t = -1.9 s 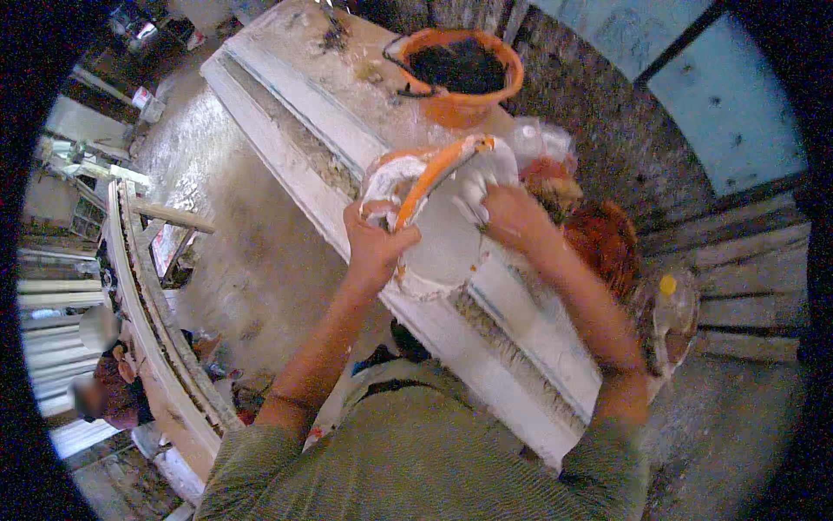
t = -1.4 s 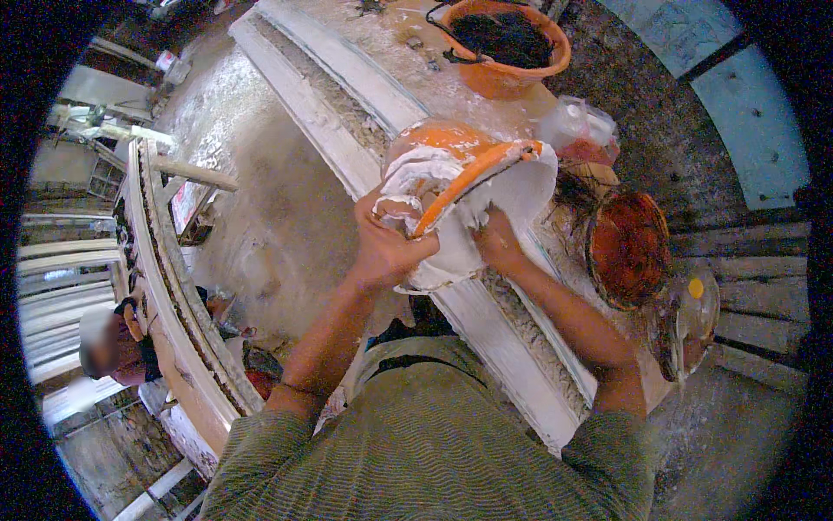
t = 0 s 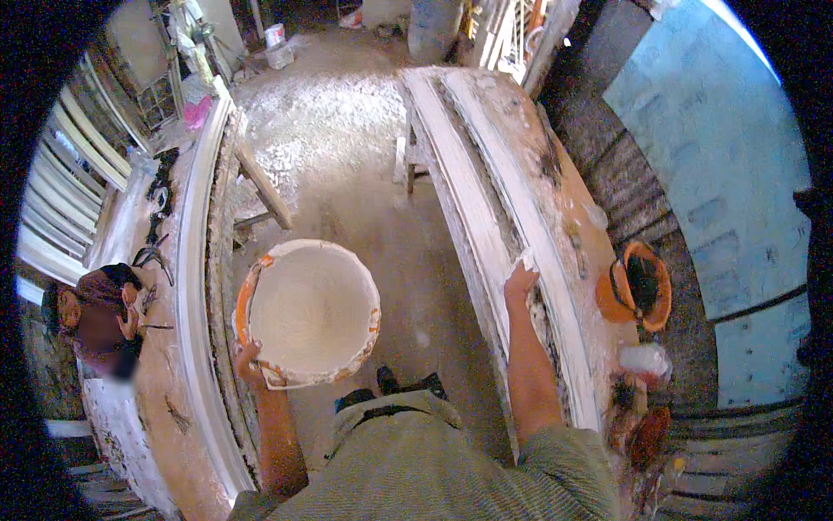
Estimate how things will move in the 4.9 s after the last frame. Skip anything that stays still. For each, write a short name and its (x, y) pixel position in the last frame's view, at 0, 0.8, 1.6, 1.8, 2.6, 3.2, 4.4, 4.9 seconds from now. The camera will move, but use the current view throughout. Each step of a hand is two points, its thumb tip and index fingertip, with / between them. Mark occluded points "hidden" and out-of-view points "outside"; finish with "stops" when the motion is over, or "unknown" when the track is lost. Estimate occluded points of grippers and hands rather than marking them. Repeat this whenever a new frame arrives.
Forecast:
orange bucket coated in white plaster: (308, 313) (384, 150) (457, 94) (453, 93) (425, 83) (428, 84) (439, 89) (345, 129)
left hand: (255, 350)/(256, 338) (322, 159)/(324, 152) (404, 92)/(405, 85) (398, 84)/(403, 79) (362, 88)/(355, 83) (375, 93)/(363, 81) (415, 103)/(406, 90) (304, 134)/(304, 134)
right hand: (516, 264)/(520, 261) (527, 207)/(530, 199) (476, 115)/(478, 110) (463, 142)/(471, 139) (407, 59)/(401, 59) (428, 104)/(433, 98) (436, 78)/(427, 69) (476, 166)/(474, 180)

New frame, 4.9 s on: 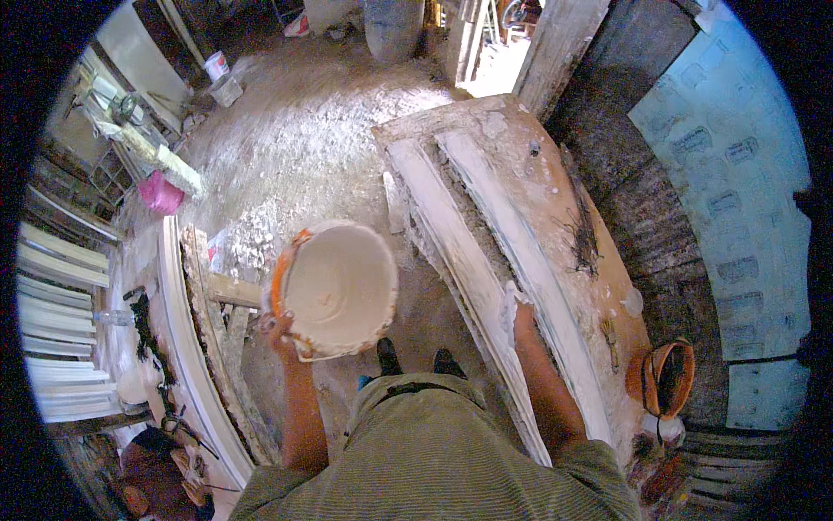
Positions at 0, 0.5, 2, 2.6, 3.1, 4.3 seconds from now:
orange bucket coated in white plaster: (333, 289) (281, 309) (396, 274) (374, 268) (404, 257) (405, 228)
left hand: (287, 321)/(285, 315) (238, 355)/(237, 349) (315, 311)/(310, 314) (306, 308)/(298, 309) (330, 298)/(305, 286) (381, 292)/(371, 259)
right hand: (507, 286)/(505, 299) (468, 246)/(471, 232) (421, 250)/(411, 250) (539, 216)/(545, 202) (357, 292)/(356, 286) (382, 238)/(367, 231)

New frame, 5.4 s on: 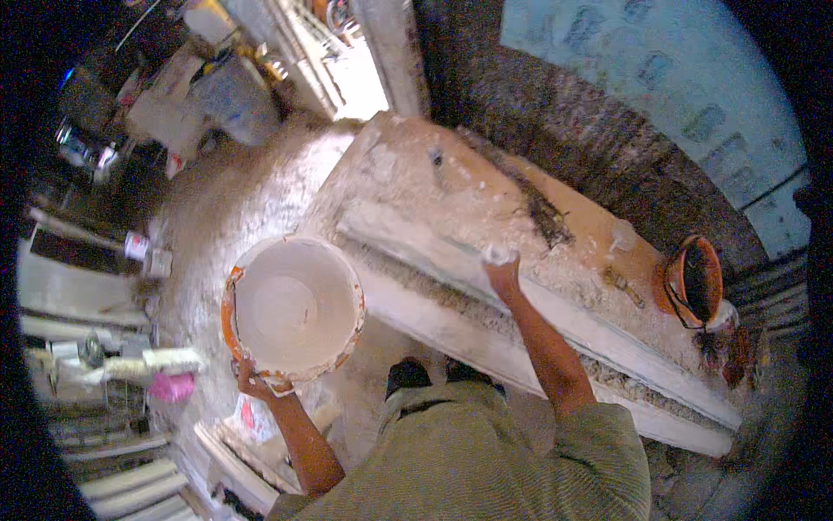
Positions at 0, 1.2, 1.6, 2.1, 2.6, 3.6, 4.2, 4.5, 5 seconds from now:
orange bucket coated in white plaster: (294, 309) (483, 179) (479, 184) hidden hidden (648, 175) stops
left hand: (250, 363)/(243, 354) (460, 162)/(473, 151) (562, 257)/(566, 231) (654, 394)/(666, 372) (677, 488)/(688, 484) (707, 488)/(709, 480) (686, 484)/(688, 473) (644, 486)/(649, 471) (561, 510)/(560, 493)
right hand: (479, 264)/(484, 246) (553, 400)/(556, 400) (481, 520)/(478, 513) outside outside (648, 520)/(646, 520) (700, 467)/(699, 466) (701, 432)/(701, 430) (670, 386)/(669, 381)

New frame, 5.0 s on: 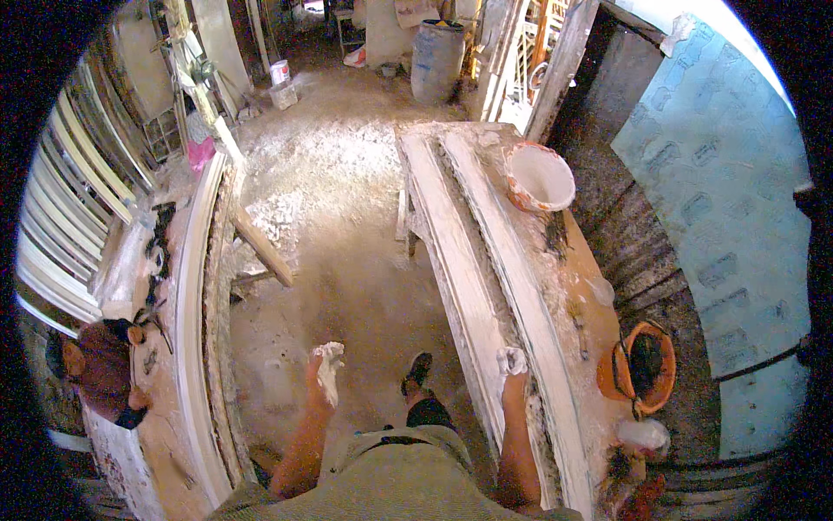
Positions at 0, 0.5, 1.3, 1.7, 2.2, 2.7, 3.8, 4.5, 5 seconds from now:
flat plaster-covered scraper: hidden hidden (496, 151) (501, 164) (495, 155) (487, 140) (421, 96) (464, 136) (455, 148)
left hand: (318, 355)/(331, 347) (345, 223)/(356, 220) (347, 125)/(355, 127) (353, 112)/(361, 112) (376, 118)/(384, 122) (374, 109)/(381, 114) (412, 96)/(408, 98) (385, 100)/(394, 105) (409, 120)/(403, 126)
right hand: (502, 355)/(504, 354) (486, 246)/(487, 248) (495, 159)/(497, 164) (504, 169)/(507, 172) (494, 162)/(498, 165) (490, 139)/(491, 136) (435, 85)/(432, 92) (463, 143)/(468, 138) (445, 163)/(454, 164)

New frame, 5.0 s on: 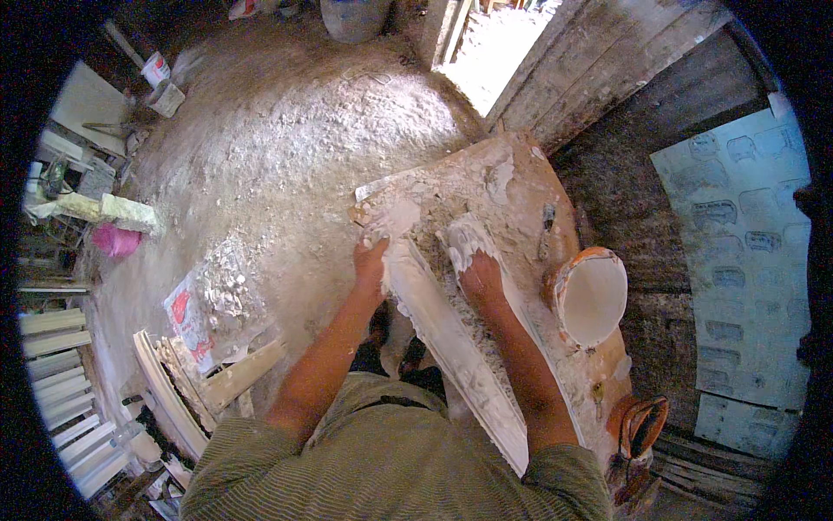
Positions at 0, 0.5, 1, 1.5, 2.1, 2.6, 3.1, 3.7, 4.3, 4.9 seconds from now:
flat plaster-covered scraper: (466, 236) (465, 209) (463, 209) (468, 218) (396, 248) (422, 285) (473, 348) (524, 433) (552, 489) (573, 510)
left hand: (391, 238)/(375, 228) (445, 216)/(431, 211) (450, 209)/(433, 199) (458, 207)/(447, 197) (379, 250)/(376, 245) (407, 291)/(394, 281) (453, 349)/(447, 336) (510, 436)/(510, 430) (544, 496)/(543, 490) (565, 512)/(564, 507)
right hand: (458, 271)/(468, 261) (483, 219)/(482, 201) (474, 201)/(474, 185) (465, 226)/(461, 218) (410, 235)/(411, 228) (435, 281)/(437, 272) (485, 345)/(483, 334) (533, 425)/(533, 416) (559, 481)/(560, 474) (579, 506)/(580, 501)

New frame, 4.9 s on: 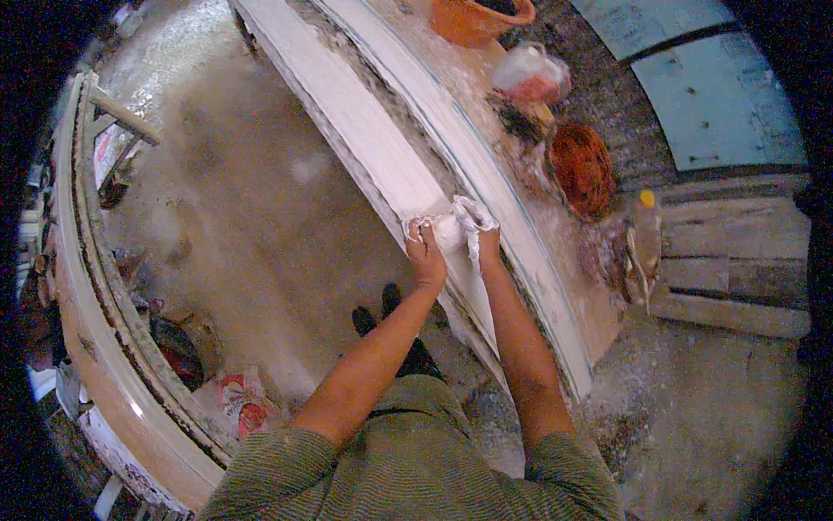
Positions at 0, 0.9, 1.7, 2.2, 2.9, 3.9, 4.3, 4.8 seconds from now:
flat plaster-covered scraper: (445, 221) (538, 366) (555, 423) (564, 439) (550, 297) (103, 126) (96, 68) (120, 29)
left hand: (425, 223)/(424, 220) (524, 377)/(516, 365) (545, 421)/(536, 412) (557, 436)/(553, 424) (519, 305)/(538, 285) (103, 136)/(110, 126) (89, 81)/(94, 74) (117, 33)/(123, 28)
right hand: (457, 209)/(458, 198) (549, 363)/(549, 350) (560, 426)/(566, 418) (561, 443)/(564, 434) (611, 401)/(612, 386) (300, 19)/(298, 15) outside outside

